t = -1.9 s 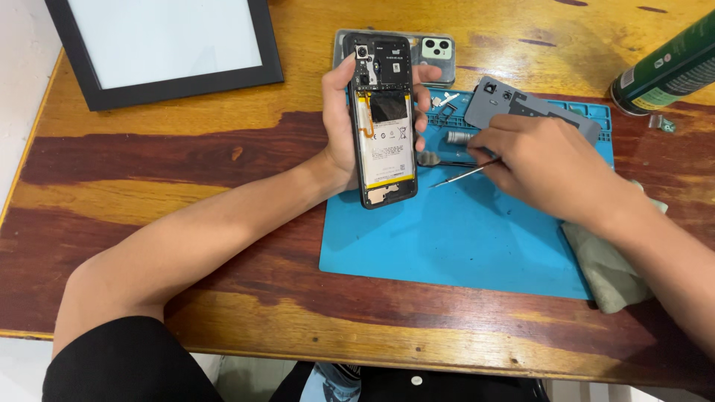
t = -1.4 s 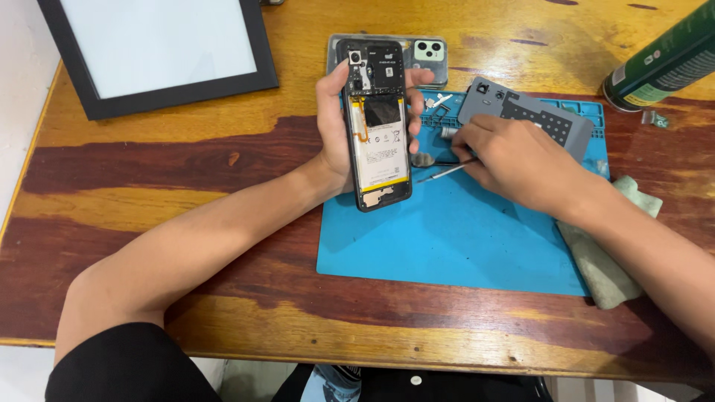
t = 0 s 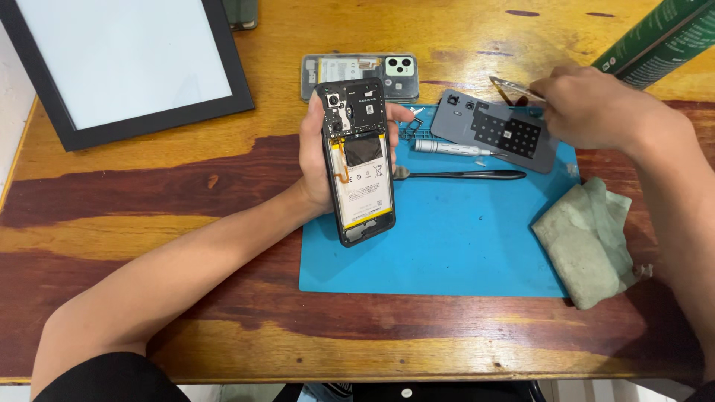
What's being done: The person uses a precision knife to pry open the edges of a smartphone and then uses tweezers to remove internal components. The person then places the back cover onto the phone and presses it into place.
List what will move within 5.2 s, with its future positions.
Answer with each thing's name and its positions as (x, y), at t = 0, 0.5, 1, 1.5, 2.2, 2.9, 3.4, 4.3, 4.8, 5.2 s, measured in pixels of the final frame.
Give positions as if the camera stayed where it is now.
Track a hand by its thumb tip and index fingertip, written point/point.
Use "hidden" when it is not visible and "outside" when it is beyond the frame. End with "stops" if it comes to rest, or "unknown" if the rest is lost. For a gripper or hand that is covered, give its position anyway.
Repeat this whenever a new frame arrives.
black smartphone: (357, 162) (360, 162) (360, 165) (357, 162) (357, 164) (360, 164) (370, 162) (410, 180) (416, 177) (415, 171)
phone back cover: (494, 131) (497, 132) (497, 134) (492, 127) (494, 130) (495, 138) (505, 74) (419, 149) (429, 149) (428, 241)
left hand: (306, 93)/(404, 116) (312, 93)/(408, 118) (313, 96)/(410, 122) (311, 92)/(408, 118) (312, 95)/(408, 120) (315, 93)/(410, 119) (320, 85)/(406, 95) (361, 129)/(399, 89) (379, 151)/(406, 91) (374, 164)/(423, 112)
right hand: (552, 107)/(539, 90) (509, 146)/(511, 101) (549, 157)/(544, 147) (538, 168)/(545, 154) (609, 128)/(629, 117) (504, 145)/(517, 110) (516, 98)/(534, 91) (423, 176)/(444, 100) (430, 182)/(450, 104) (430, 276)/(418, 190)

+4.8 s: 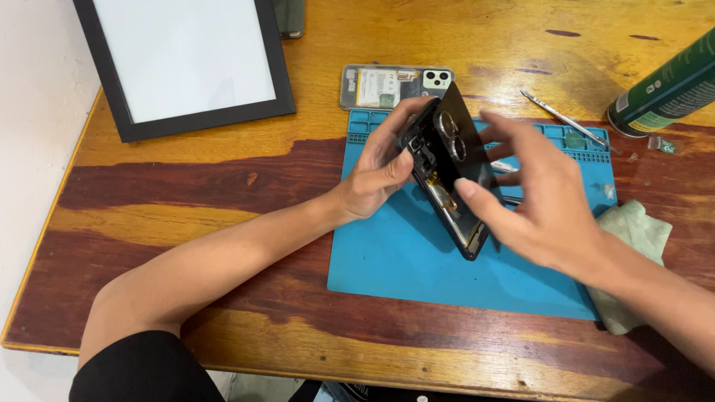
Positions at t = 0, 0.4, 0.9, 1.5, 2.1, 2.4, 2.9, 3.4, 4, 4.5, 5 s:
black smartphone: (444, 184) (444, 178) (445, 182) (444, 179) (444, 181) (444, 179) (444, 196) (456, 185) (457, 181) (454, 168) (434, 224)
phone back cover: (468, 156) (461, 246) (465, 241) (458, 233) (454, 234) (460, 240) (480, 182) (471, 179) (468, 177) (462, 166) (437, 223)
left hand: (409, 157)/(438, 100) (404, 169)/(455, 121) (410, 175)/(460, 116) (406, 165)/(452, 117) (407, 176)/(448, 114) (408, 171)/(447, 111) (406, 179)/(448, 117) (416, 188)/(448, 108) (437, 188)/(442, 113) (448, 180)/(444, 114) (395, 251)/(414, 177)
right hand: (458, 191)/(482, 115) (453, 284)/(447, 197) (450, 282)/(439, 194) (445, 275)/(440, 189) (447, 277)/(440, 192) (453, 280)/(443, 196) (452, 221)/(481, 129) (443, 222)/(476, 131) (447, 210)/(460, 130) (449, 219)/(456, 122) (426, 267)/(422, 176)

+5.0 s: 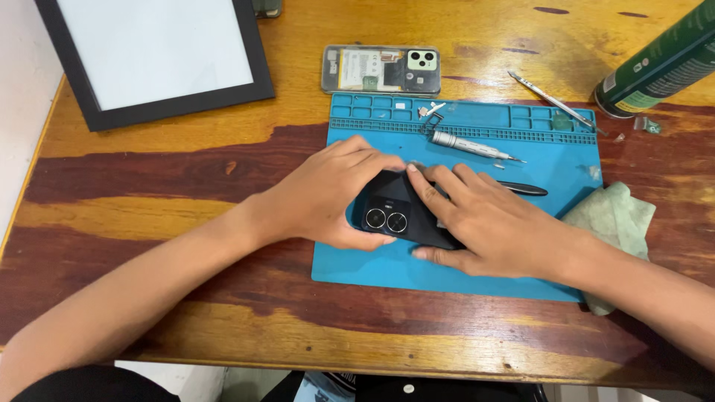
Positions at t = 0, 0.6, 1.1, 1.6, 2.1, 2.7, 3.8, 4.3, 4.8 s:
left hand: (385, 244)/(403, 167) (384, 252)/(395, 173) (377, 253)/(395, 176) (368, 241)/(398, 187) (377, 244)/(392, 185) (387, 241)/(418, 230) (389, 245)/(429, 236) (391, 253)/(408, 226) (388, 250)/(406, 228)
right hand: (417, 259)/(411, 166) (421, 257)/(413, 170) (423, 263)/(411, 178) (424, 257)/(395, 206) (524, 245)/(490, 206) (495, 261)/(474, 213) (489, 192)/(504, 180) (485, 239)/(490, 190) (479, 264)/(481, 187)

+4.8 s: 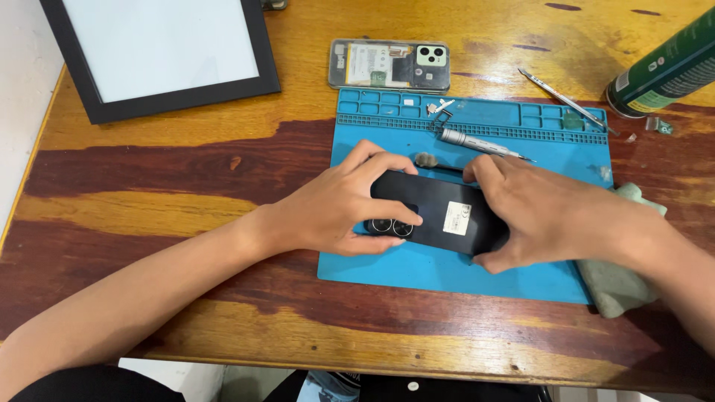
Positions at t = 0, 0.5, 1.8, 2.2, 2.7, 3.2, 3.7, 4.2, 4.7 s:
black smartphone: (438, 213) (433, 166) (406, 171) (405, 181) (401, 191) (402, 193) (409, 202) (378, 184) (326, 175)
phone back cover: (438, 213) (433, 168) hidden hidden hidden hidden hidden hidden hidden
left hand: (395, 248)/(414, 226) (386, 206)/(385, 117) (409, 194)/(427, 158) (409, 200)/(426, 156) (398, 243)/(394, 155) (396, 233)/(385, 157) (394, 238)/(373, 165) (376, 225)/(336, 156) (351, 198)/(282, 180)
right hand: (484, 263)/(487, 185) (461, 180)/(459, 173) (422, 202)/(463, 157) (438, 189)/(459, 176) (422, 237)/(459, 174) (419, 224)/(451, 176) (442, 169)/(461, 120) (406, 105)/(414, 43) (415, 106)/(430, 44)

